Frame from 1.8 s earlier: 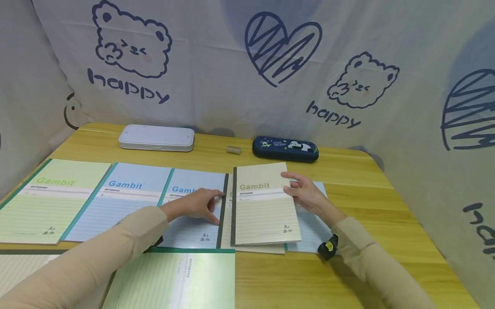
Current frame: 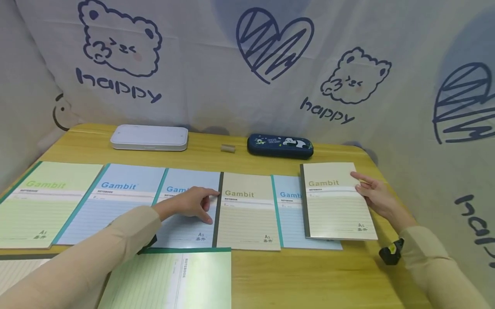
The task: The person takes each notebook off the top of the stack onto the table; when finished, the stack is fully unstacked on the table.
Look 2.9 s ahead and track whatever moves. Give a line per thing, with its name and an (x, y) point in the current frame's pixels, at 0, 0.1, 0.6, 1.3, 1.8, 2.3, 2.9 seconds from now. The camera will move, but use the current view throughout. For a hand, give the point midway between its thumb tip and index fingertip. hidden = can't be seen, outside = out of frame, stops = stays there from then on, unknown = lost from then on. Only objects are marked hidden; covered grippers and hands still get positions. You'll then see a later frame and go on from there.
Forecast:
beige Gambit notebook with dark spine: (334, 200) (339, 200) (356, 203) (361, 208) (358, 211) (356, 213) hidden
right hand: (344, 178) (348, 178) (361, 179) (364, 184) (360, 192) (357, 197) unknown

